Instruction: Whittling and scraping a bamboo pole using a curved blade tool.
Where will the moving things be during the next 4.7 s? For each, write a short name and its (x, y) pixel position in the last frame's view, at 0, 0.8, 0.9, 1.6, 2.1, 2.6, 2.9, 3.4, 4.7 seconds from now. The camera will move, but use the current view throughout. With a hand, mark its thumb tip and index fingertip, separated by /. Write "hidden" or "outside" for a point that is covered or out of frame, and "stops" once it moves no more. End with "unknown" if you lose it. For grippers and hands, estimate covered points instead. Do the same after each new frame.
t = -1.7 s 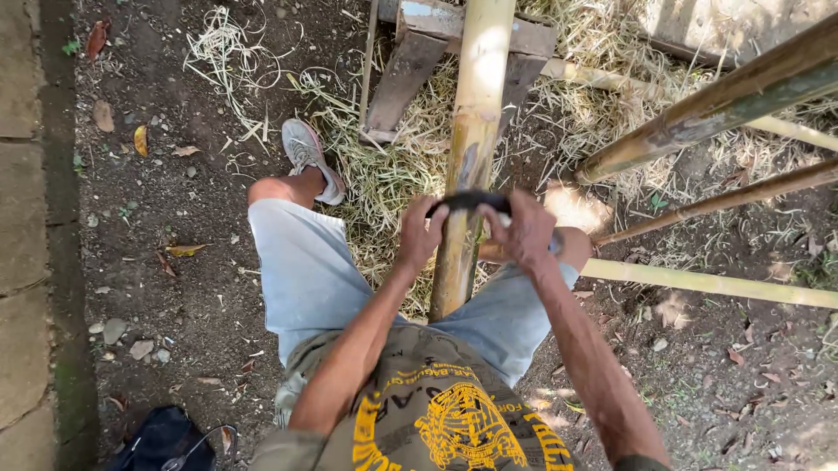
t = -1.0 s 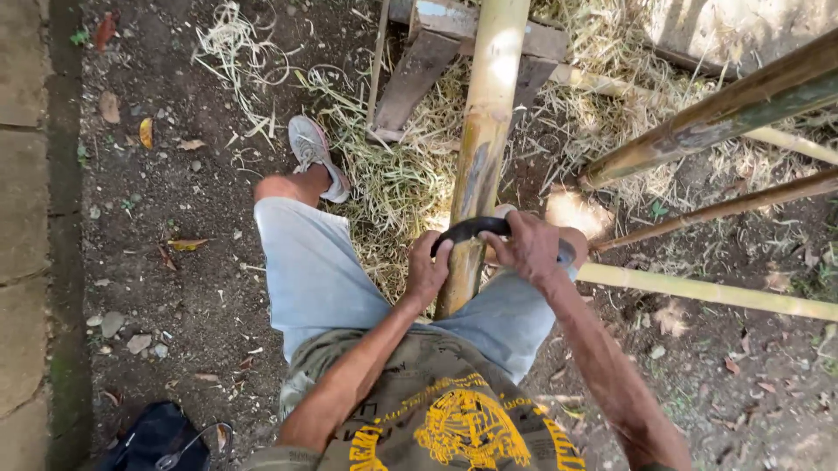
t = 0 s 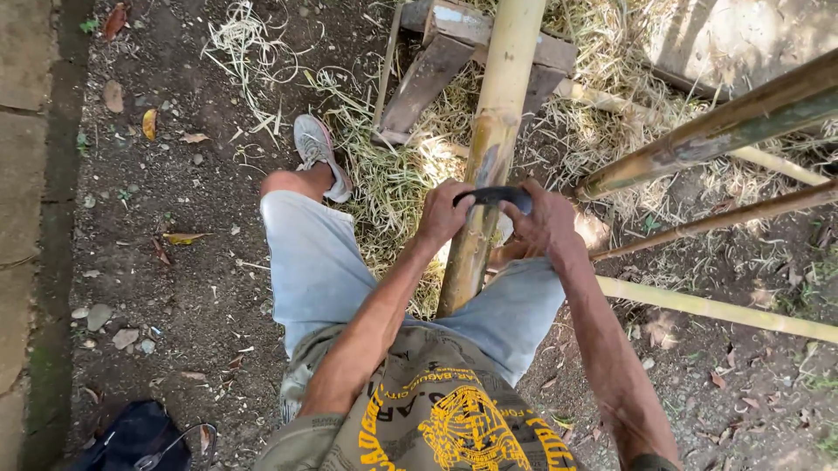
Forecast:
curved sickle blade: (494, 195) (492, 229) (494, 191) (499, 202) (499, 196) (499, 191) (494, 220) (501, 220) (519, 141)
left hand: (470, 197)/(471, 192) (455, 231)/(453, 237) (460, 196)/(458, 197) (465, 211)/(461, 217) (463, 206)/(457, 209) (464, 198)/(455, 200) (461, 232)/(452, 238) (463, 230)/(454, 233) (492, 135)/(484, 142)
right hand: (501, 206)/(521, 192) (498, 234)/(518, 230) (500, 202)/(521, 198) (507, 207)/(531, 210) (504, 207)/(521, 202) (503, 201)/(524, 202) (498, 230)/(520, 226) (506, 233)/(526, 232) (541, 145)/(547, 161)

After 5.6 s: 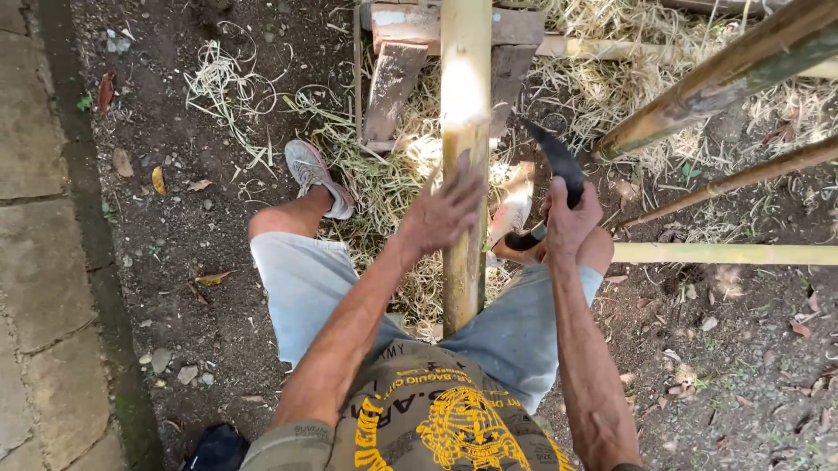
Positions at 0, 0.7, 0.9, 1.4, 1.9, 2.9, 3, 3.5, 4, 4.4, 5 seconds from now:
curved sickle blade: (559, 158) (520, 183) (509, 187) (500, 194) (526, 172) (485, 220) (482, 218) (499, 130) (495, 107) (480, 85) (474, 93)
left hand: (476, 213)/(488, 179) (472, 319)/(476, 310) (466, 262)/(465, 250) (467, 275)/(467, 275) (477, 255)/(464, 224) (453, 228)/(452, 223) (450, 228)/(449, 223) (465, 133)/(462, 135) (445, 119)/(452, 120) (443, 93)/(434, 91) (438, 100)/(428, 111)
right hand: (557, 178)/(560, 185) (525, 195)/(532, 199) (514, 198)/(523, 204) (503, 202)/(519, 209) (524, 187)/(524, 198) (483, 226)/(505, 227) (480, 226)/(504, 227) (501, 135)/(520, 135) (527, 131)/(531, 119) (518, 104)/(521, 103) (511, 108)/(516, 110)

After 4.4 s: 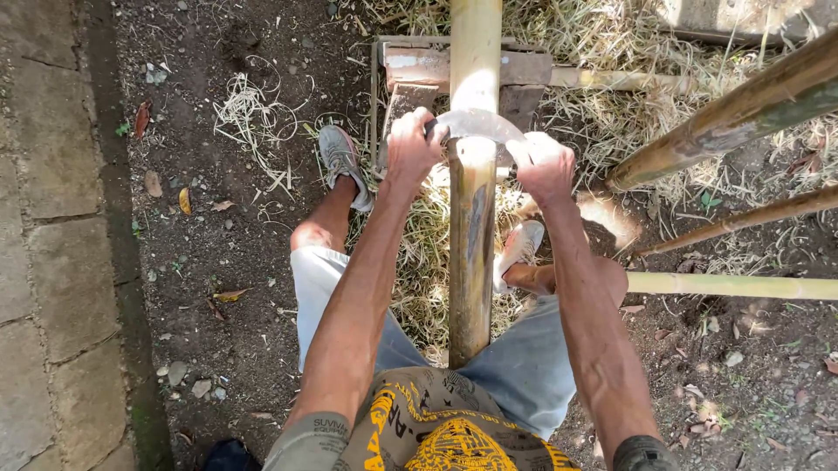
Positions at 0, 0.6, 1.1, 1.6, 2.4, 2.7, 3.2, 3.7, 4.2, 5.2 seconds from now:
curved sickle blade: (481, 123) (474, 131) (476, 122) (477, 123) (481, 141) (470, 145) (476, 144) (465, 172) stops
left hand: (445, 130)/(437, 127) (440, 137)/(431, 147) (442, 131)/(430, 131) (439, 126)/(431, 135) (450, 140)/(437, 147) (435, 138)/(425, 140) (410, 137)/(410, 157) (410, 140)/(406, 143) (405, 145)/(407, 148) (428, 134)/(416, 123)
right hand: (517, 143)/(520, 141) (511, 145)/(516, 147) (508, 144)/(518, 148) (516, 155)/(518, 168) (510, 169)/(515, 172) (499, 175)/(505, 181) (514, 169)/(528, 160) (518, 172)/(543, 145) (535, 119)/(528, 126) (550, 133)/(537, 139)

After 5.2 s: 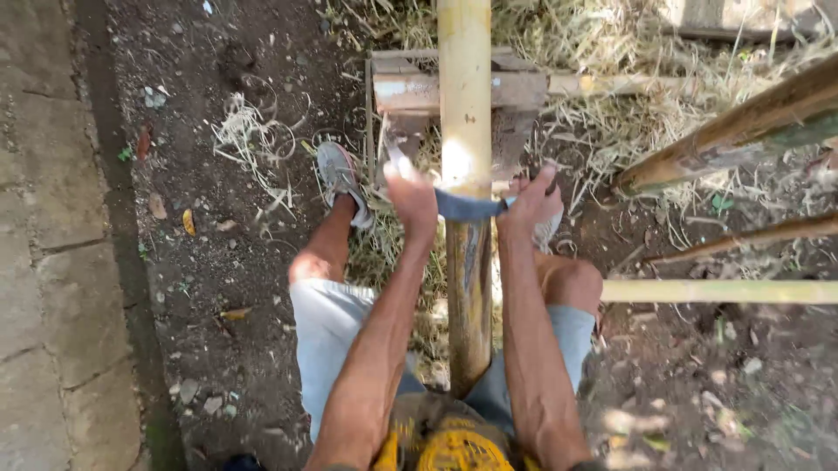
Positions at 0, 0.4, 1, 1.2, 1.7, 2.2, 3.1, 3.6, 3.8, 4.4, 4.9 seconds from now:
curved sickle blade: (463, 208) (469, 200) (463, 190) (465, 200) (482, 155) (467, 178) (466, 178) (463, 166) (459, 183) (462, 170) (464, 174)
left hand: (425, 171)/(413, 159) (413, 161)/(396, 139) (424, 179)/(412, 168) (411, 160)/(417, 163) (420, 110)/(423, 118) (406, 158)/(415, 168) (432, 189)/(427, 192) (435, 173)/(425, 180) (435, 188)/(427, 191) stops
right hand: (551, 166)/(538, 171) (560, 159)/(545, 165) (543, 151)/(531, 157) (543, 163)/(531, 171) (568, 120)/(556, 128) (514, 176)/(520, 172) (492, 189)/(498, 180) (493, 178)/(502, 170) (496, 196)/(502, 189) (493, 187)/(504, 176) (495, 200)/(502, 192)

